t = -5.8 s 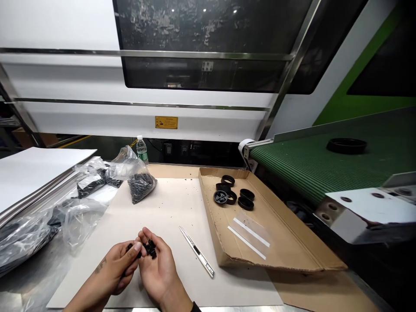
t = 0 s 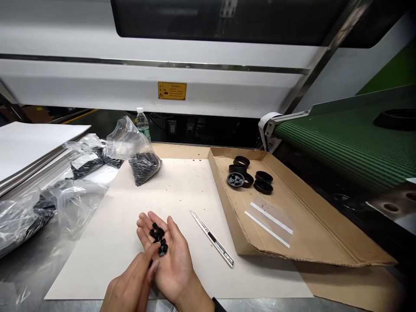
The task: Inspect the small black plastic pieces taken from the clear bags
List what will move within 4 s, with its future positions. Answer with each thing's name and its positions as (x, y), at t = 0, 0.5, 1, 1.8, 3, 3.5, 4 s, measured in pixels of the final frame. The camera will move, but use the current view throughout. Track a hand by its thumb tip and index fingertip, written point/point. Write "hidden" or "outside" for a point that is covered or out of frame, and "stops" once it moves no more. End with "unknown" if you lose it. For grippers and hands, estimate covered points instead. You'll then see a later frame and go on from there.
small bunch of black plastic pieces: (140, 269) (125, 268) (111, 266) (97, 270) (143, 252) hidden hidden
left hand: (150, 250)/(156, 229) (152, 250)/(159, 240) (124, 260)/(123, 255) (107, 260)/(108, 255) (150, 252)/(154, 239) unknown
right hand: (172, 215)/(151, 213) (169, 218)/(149, 215) (173, 217)/(151, 214) (170, 217)/(151, 214) (172, 217)/(153, 213) (170, 218)/(152, 214) (166, 221)/(150, 217)

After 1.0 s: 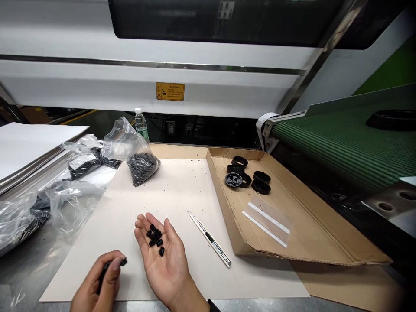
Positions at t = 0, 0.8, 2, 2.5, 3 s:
small bunch of black plastic pieces: (108, 268) (94, 272) (140, 253) hidden hidden
left hand: (121, 261)/(120, 256) (104, 262)/(105, 257) (146, 253)/(151, 240) unknown

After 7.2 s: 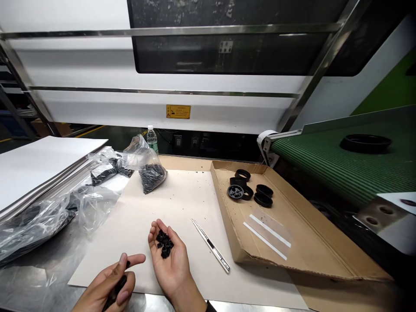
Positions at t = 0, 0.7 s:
left hand: (129, 251)/(141, 263) (166, 227)/(166, 235)
right hand: (168, 226)/(161, 221) (168, 228)/(162, 230)

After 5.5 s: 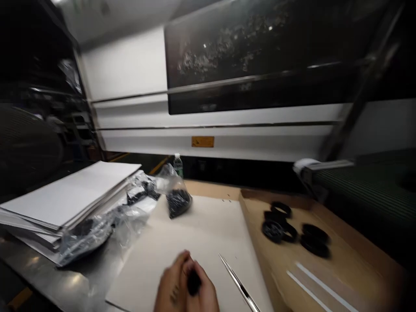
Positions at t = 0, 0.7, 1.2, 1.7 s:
handful of small black plastic pieces: (193, 281) (166, 254) hidden hidden
large clear bag of black pieces: (91, 238) (91, 238) (87, 228) (101, 220)
left hand: (192, 260)/(192, 256) (110, 251)/(111, 254) (112, 203)/(114, 211) (97, 177)/(99, 183)
right hand: (191, 263)/(192, 261) (160, 235)/(160, 246) (118, 187)/(118, 189) (109, 176)/(112, 177)

